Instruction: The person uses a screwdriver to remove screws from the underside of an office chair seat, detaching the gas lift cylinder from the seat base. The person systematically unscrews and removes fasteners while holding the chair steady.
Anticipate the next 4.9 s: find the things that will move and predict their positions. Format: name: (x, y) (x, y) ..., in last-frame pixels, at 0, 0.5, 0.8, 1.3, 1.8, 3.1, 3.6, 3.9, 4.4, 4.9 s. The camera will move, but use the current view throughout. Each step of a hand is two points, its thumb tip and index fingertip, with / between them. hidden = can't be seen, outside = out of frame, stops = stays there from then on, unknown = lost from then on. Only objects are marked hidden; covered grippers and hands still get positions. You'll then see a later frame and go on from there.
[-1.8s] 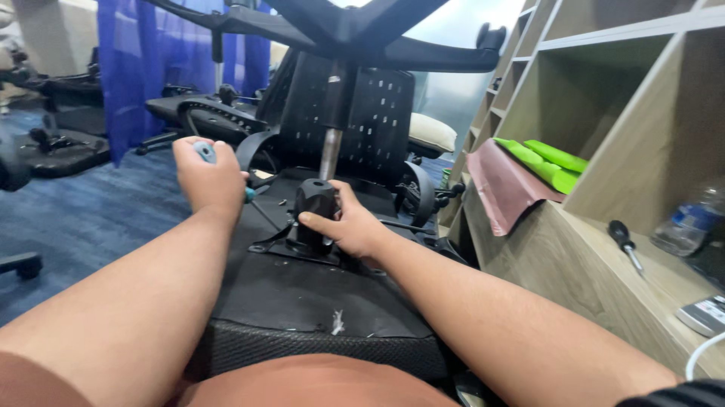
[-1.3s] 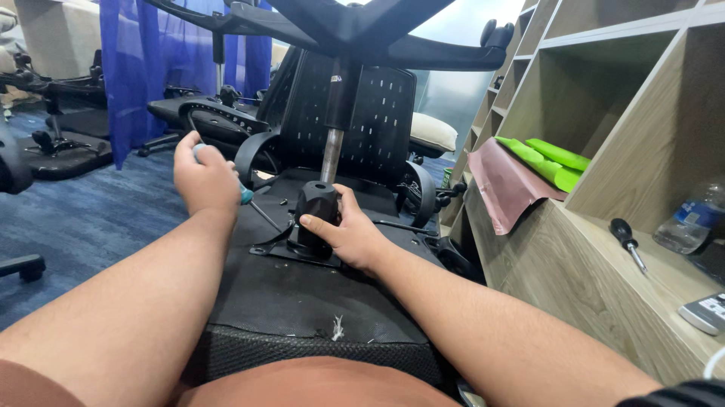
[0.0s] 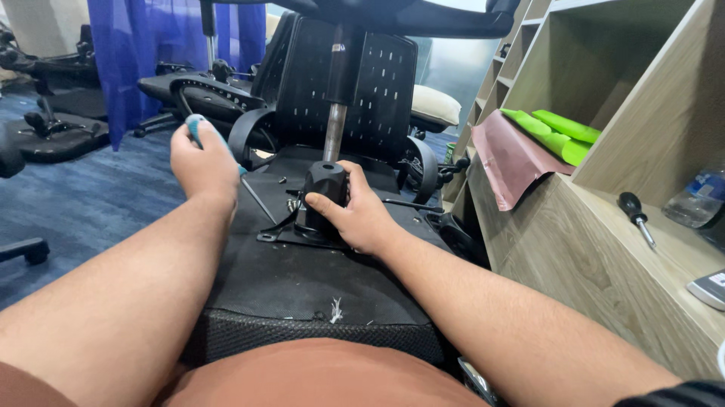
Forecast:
teal and grey screwdriver: (237, 168) (236, 194) (237, 193) (235, 168) (244, 165) hidden (402, 156) (403, 163) stops
left hand: (201, 111)/(193, 110) (175, 129)/(178, 126) (185, 134)/(181, 120) (207, 137)/(182, 119) (227, 126)/(212, 120) (356, 156)/(376, 124) (300, 169)/(292, 139) (287, 216)/(293, 213) (296, 212)/(291, 192) (293, 211)/(291, 211)
right hand: (310, 201)/(332, 166) (326, 196)/(334, 168) (334, 193)/(335, 170) (320, 193)/(325, 165) (321, 192)/(326, 165) (325, 188)/(350, 138) (416, 142)/(395, 161) (419, 145)/(402, 167) (417, 145)/(405, 172) (421, 144)/(405, 176)

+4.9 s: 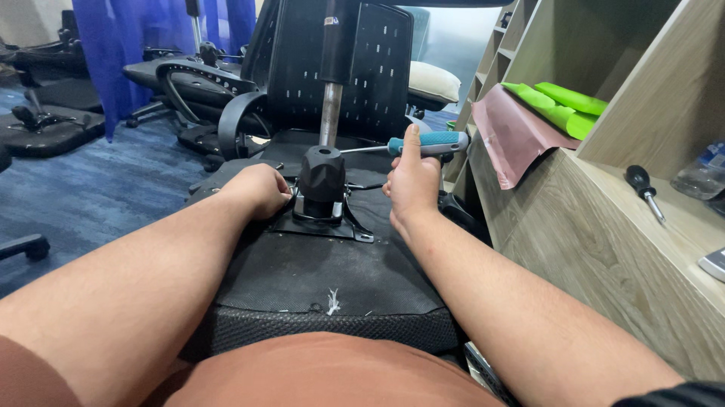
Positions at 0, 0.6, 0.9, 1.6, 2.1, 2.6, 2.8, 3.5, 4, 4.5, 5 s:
teal and grey screwdriver: (399, 146) (408, 146) (409, 145) (392, 138) (388, 134) (399, 137) (353, 114) (253, 132) (263, 121) (271, 113) (286, 118)
left hand: (288, 199)/(286, 199) (289, 202)/(274, 205) (264, 189)/(258, 191) (213, 186)/(199, 203) (223, 182)/(205, 200) (220, 210)/(208, 213) (213, 223)/(208, 221) (231, 204)/(227, 208) (230, 237)/(231, 210) (262, 225)/(262, 204) (298, 188)/(297, 185)
right hand: (417, 125)/(402, 159) (429, 125)/(413, 155) (429, 125)/(413, 154) (390, 134)/(393, 138) (395, 131)/(385, 134) (432, 128)/(404, 141) (375, 103)/(369, 117) (258, 128)/(260, 120) (268, 121)/(272, 105) (275, 111)/(283, 98) (288, 115)/(297, 105)

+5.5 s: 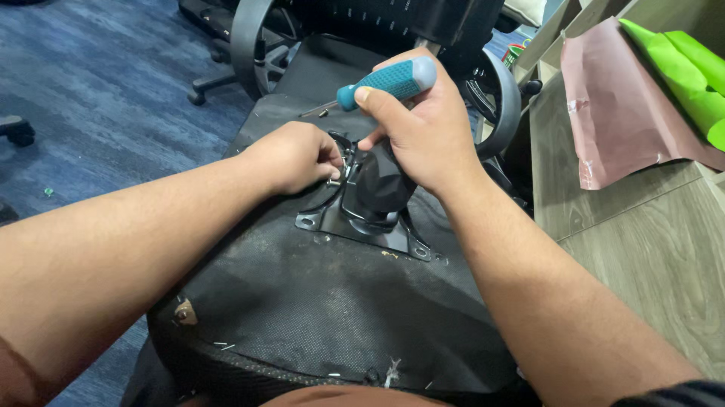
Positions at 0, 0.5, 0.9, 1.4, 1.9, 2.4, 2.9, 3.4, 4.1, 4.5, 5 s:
teal and grey screwdriver: (355, 96) (354, 98) (343, 110) (343, 107) (325, 108) (281, 60) (307, 68) (311, 79) (305, 80) (307, 81) (300, 79)
small metal screw: hidden hidden (239, 139) (243, 140) (248, 141) (249, 138) (255, 137) stops
left hand: (335, 176)/(336, 168) (310, 154)/(315, 144) (242, 140)/(240, 129) (242, 138)/(245, 97) (253, 135)/(265, 96) (255, 137)/(267, 108) (252, 134)/(252, 80) (255, 142)/(259, 79) (260, 150)/(250, 96) (259, 148)/(257, 111) (259, 147)/(261, 124)
right hand: (361, 94)/(376, 77) (357, 99)/(373, 83) (341, 109)/(358, 100) (341, 110)/(358, 97) (324, 120)/(337, 98) (284, 48)/outside (315, 45)/outside (319, 61)/(332, 15) (318, 57)/(336, 13) (318, 58)/(338, 13) (310, 54)/(325, 15)

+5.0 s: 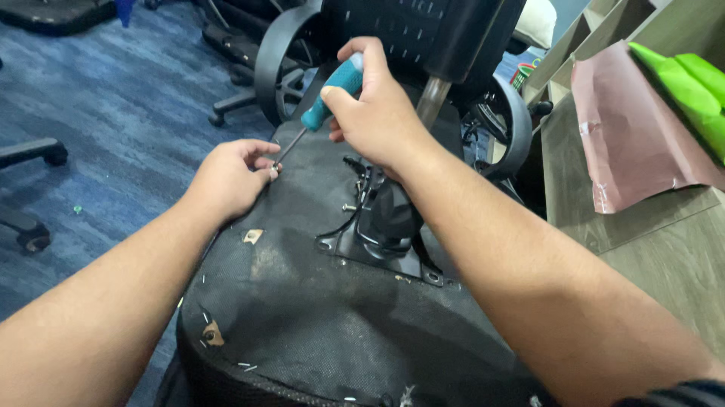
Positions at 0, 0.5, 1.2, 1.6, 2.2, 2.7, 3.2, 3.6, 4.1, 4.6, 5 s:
teal and grey screwdriver: (317, 115) (294, 101) (277, 102) (275, 101) (289, 99) (294, 99) (295, 97) (296, 99) stops
left hand: (275, 175)/(278, 153) (277, 172)/(276, 160) (283, 171)/(282, 164) stops
right hand: (327, 93)/(341, 58) (284, 53)/(301, 22) (271, 60)/(272, 23) (262, 51)/(256, 25) (285, 53)/(285, 22) (296, 30)/(292, 15) (292, 46)/(289, 11) (293, 51)/(292, 14) (311, 43)/(301, 17) (314, 36)/(299, 10) (317, 37)/(301, 18)

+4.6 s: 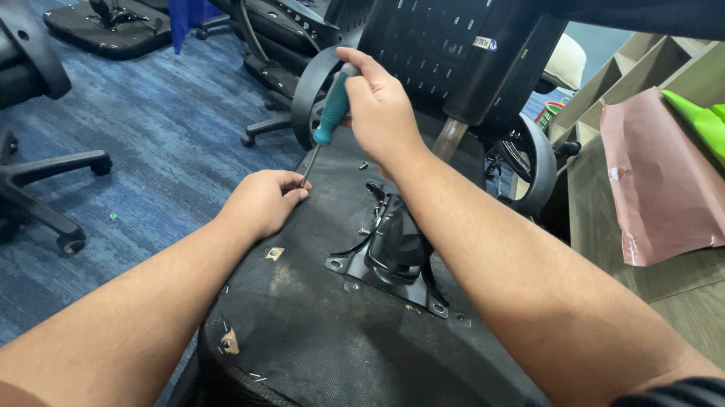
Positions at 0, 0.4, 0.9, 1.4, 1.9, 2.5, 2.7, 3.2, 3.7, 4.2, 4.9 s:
right hand: (343, 73)/(331, 50) (346, 74)/(333, 56) (342, 80)/(334, 55) (345, 76)/(342, 60) (341, 75)/(333, 58) (331, 80)/(333, 60) (351, 75)/(341, 55) (347, 75)/(337, 54) (335, 80)/(333, 51) (346, 67)/(335, 56) (331, 82)/(337, 64)

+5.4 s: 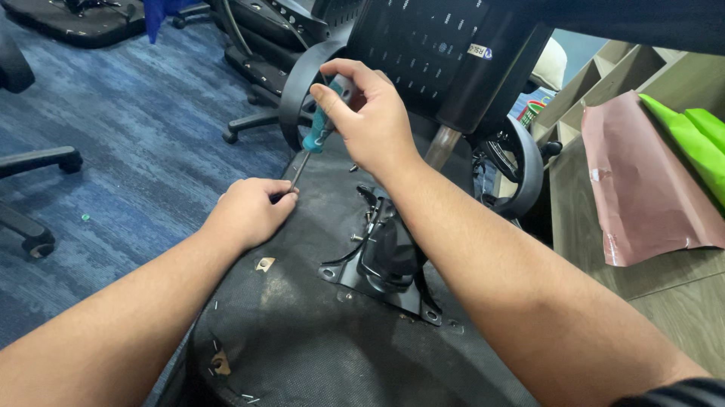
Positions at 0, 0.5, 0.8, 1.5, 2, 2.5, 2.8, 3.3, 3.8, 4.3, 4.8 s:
left hand: (294, 200)/(294, 191) (349, 145)/(335, 137) (377, 131)/(358, 112) (348, 108)/(325, 79) (347, 100)/(327, 59) (350, 105)/(321, 75) (333, 98)/(315, 64) (330, 96)/(315, 50) (329, 98)/(298, 23) (336, 106)/(296, 10) (344, 112)/(308, 25)
right hand: (314, 95)/(322, 72) (313, 99)/(320, 74) (328, 103)/(332, 57) (331, 118)/(334, 42) (324, 127)/(329, 54) (324, 126)/(323, 61) (326, 128)/(323, 45) (316, 119)/(323, 51) stops

